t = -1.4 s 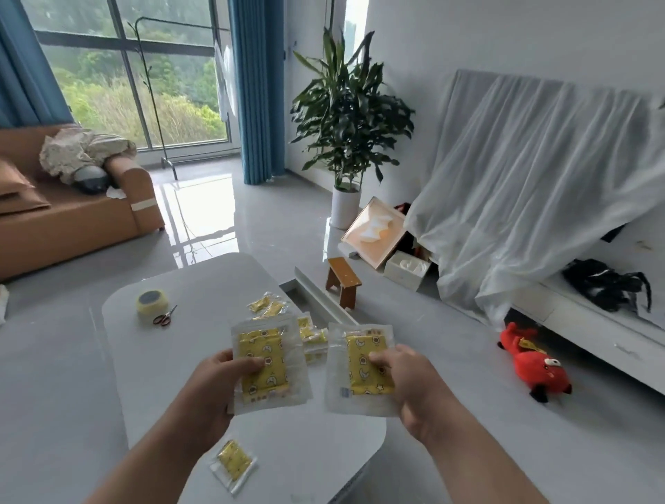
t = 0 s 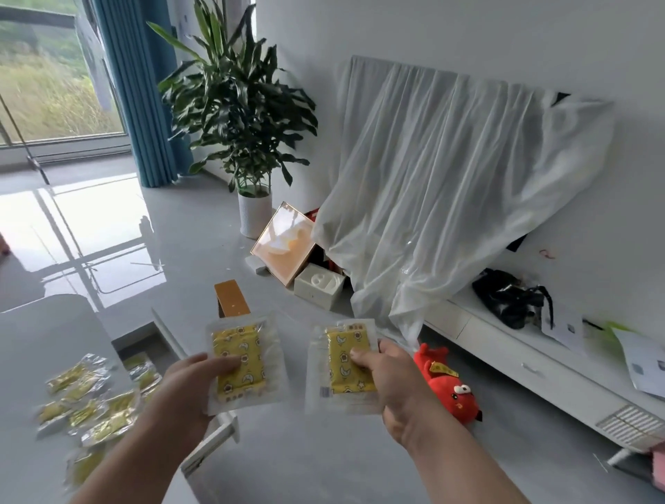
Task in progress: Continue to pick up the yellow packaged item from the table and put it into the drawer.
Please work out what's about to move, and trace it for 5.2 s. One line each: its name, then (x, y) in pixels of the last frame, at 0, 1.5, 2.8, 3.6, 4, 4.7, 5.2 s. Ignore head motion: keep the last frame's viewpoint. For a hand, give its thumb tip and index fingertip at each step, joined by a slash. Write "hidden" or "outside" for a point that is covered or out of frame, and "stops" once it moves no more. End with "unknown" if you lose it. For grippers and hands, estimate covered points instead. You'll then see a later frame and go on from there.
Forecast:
yellow patterned packet in clear wrapper: (240, 362) (184, 205) (129, 249) (128, 312) (150, 339) (144, 382) (140, 385)
yellow patterned packet in clear wrapper: (348, 361) (229, 179) (121, 208) (97, 282) (133, 319) (127, 359) (129, 365)
left hand: (243, 365)/(244, 354) (187, 204)/(186, 204) (133, 247)/(124, 250) (130, 311)/(123, 317) (152, 338)/(149, 342) (142, 381)/(142, 394) (138, 384)/(140, 396)
right hand: (350, 355)/(343, 347) (230, 179)/(225, 180) (120, 208)/(114, 209) (96, 282)/(92, 285) (133, 319)/(132, 321) (124, 357)/(123, 361) (124, 361)/(122, 367)

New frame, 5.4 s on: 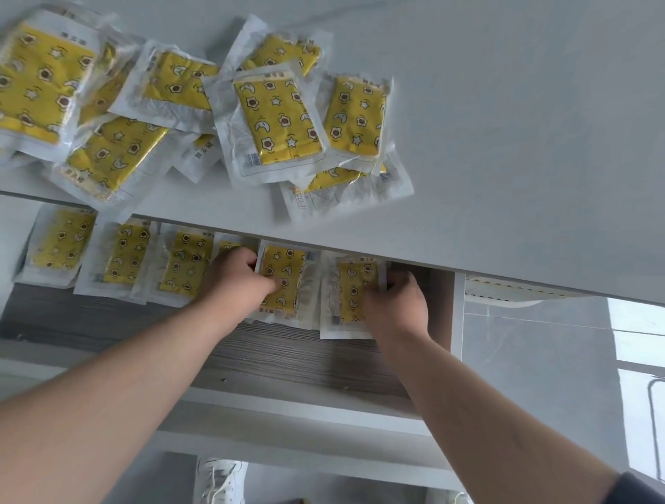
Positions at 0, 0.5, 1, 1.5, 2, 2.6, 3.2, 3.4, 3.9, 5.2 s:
yellow patterned packet in clear wrapper: (355, 291) (356, 288) (355, 289) (354, 288) (354, 288) (353, 287) (354, 286) (337, 301) stops
left hand: (285, 277)/(267, 266) (284, 278)/(264, 261) (284, 331)/(289, 252) (272, 333)/(292, 262) (292, 293)/(291, 263) (281, 301)/(291, 271) (284, 305)/(284, 264) (258, 318)/(261, 278) unknown
right hand: (376, 290)/(375, 283) (369, 286)/(372, 285) (339, 338)/(364, 267) (334, 333)/(353, 264) (348, 309)/(362, 270) (349, 295)/(357, 258) (350, 312)/(362, 270) (362, 326)/(359, 297) unknown

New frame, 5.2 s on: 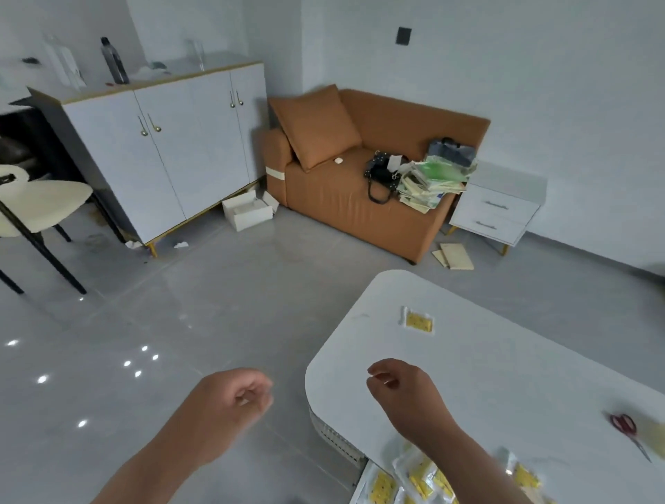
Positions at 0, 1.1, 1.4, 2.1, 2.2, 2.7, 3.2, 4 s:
yellow patterned packet in clear wrapper: (419, 321) (419, 321) (422, 323) (420, 324) (421, 330) (408, 387) (414, 440) (422, 472)
yellow patterned packet in clear wrapper: (444, 469) (444, 469) (444, 469) (444, 469) (444, 469) (444, 469) (448, 472) outside
left hand: (269, 401)/(278, 396) (422, 318)/(421, 312) (422, 327)/(418, 315) (420, 328)/(418, 320) (421, 334)/(420, 327) (407, 391)/(406, 384) (418, 444)/(411, 438) (423, 474)/(410, 466)
right hand: (371, 379)/(364, 371) (439, 378)/(441, 372) (438, 391)/(440, 386) (438, 386)/(439, 383) (441, 388)/(442, 385) (446, 448)/(445, 447) (451, 464)/(466, 475) (472, 499)/(475, 497)

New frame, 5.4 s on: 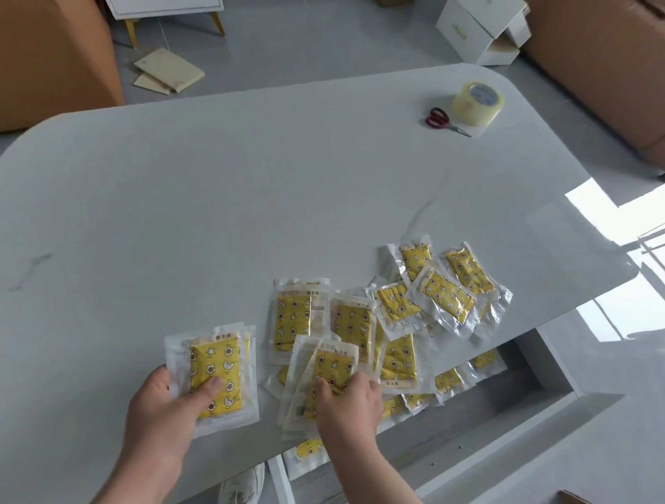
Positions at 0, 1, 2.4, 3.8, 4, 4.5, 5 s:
yellow patterned packet in clear wrapper: (215, 377) (196, 362) (330, 469) (312, 432) (317, 436) (312, 430) (311, 432)
yellow patterned packet in clear wrapper: (329, 382) (327, 356) (409, 432) (348, 421) (347, 420) stops
left hand: (224, 379)/(209, 369) (201, 366)/(188, 357) (327, 468)/(319, 462) (299, 464)/(287, 439) (312, 460)/(307, 421) (320, 480)/(307, 435) (330, 476)/(300, 429)
right hand: (323, 376)/(340, 381) (317, 355)/(317, 346) (418, 433)/(406, 426) (368, 430)/(350, 408) (359, 450)/(334, 415) (352, 447)/(340, 407) (350, 448)/(342, 396)

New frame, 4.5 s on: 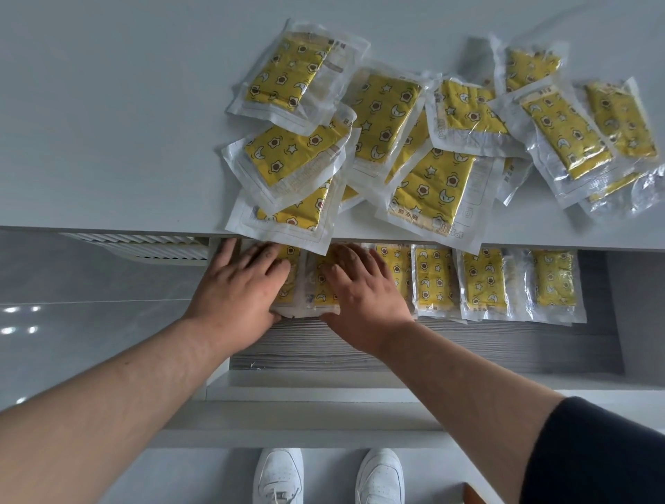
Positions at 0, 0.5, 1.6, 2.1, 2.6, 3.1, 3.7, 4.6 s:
yellow patterned packet in clear wrapper: (290, 71) (290, 71) (290, 71) (290, 71) (290, 71) (290, 71) (290, 71) (307, 85)
left hand: (268, 331)/(272, 276) (281, 330)/(266, 266) (279, 309)/(266, 266) (267, 305)/(266, 268) (266, 306)/(284, 289) (247, 173)/(256, 143) (332, 43)/(284, 31) (347, 64)/(290, 26)
right hand: (322, 316)/(326, 266) (319, 313)/(334, 256) (324, 298)/(335, 258) (330, 288)/(333, 256) (353, 297)/(344, 284) (437, 214)/(418, 202) (509, 56)/(483, 50) (461, 86)/(467, 52)

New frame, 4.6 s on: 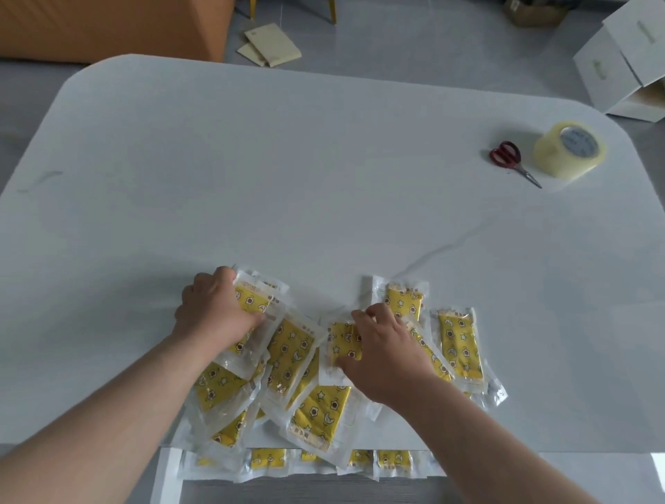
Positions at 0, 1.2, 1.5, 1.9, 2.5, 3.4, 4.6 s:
yellow patterned packet in clear wrapper: (244, 314) (235, 312) (236, 310) (221, 309) (186, 360) outside (289, 433)
yellow patterned packet in clear wrapper: (403, 303) (408, 317) (401, 314) (405, 298) (350, 354) outside (354, 443)
left hand: (268, 313)/(233, 281) (263, 310)/(247, 294) (264, 305)/(241, 291) (240, 289)/(224, 293) (186, 353)/(188, 340) outside (289, 426)/(266, 403)
right hand: (335, 348)/(349, 307) (400, 313)/(428, 311) (384, 305)/(423, 307) (396, 288)/(419, 287) (341, 349)/(347, 334) outside (350, 440)/(362, 422)

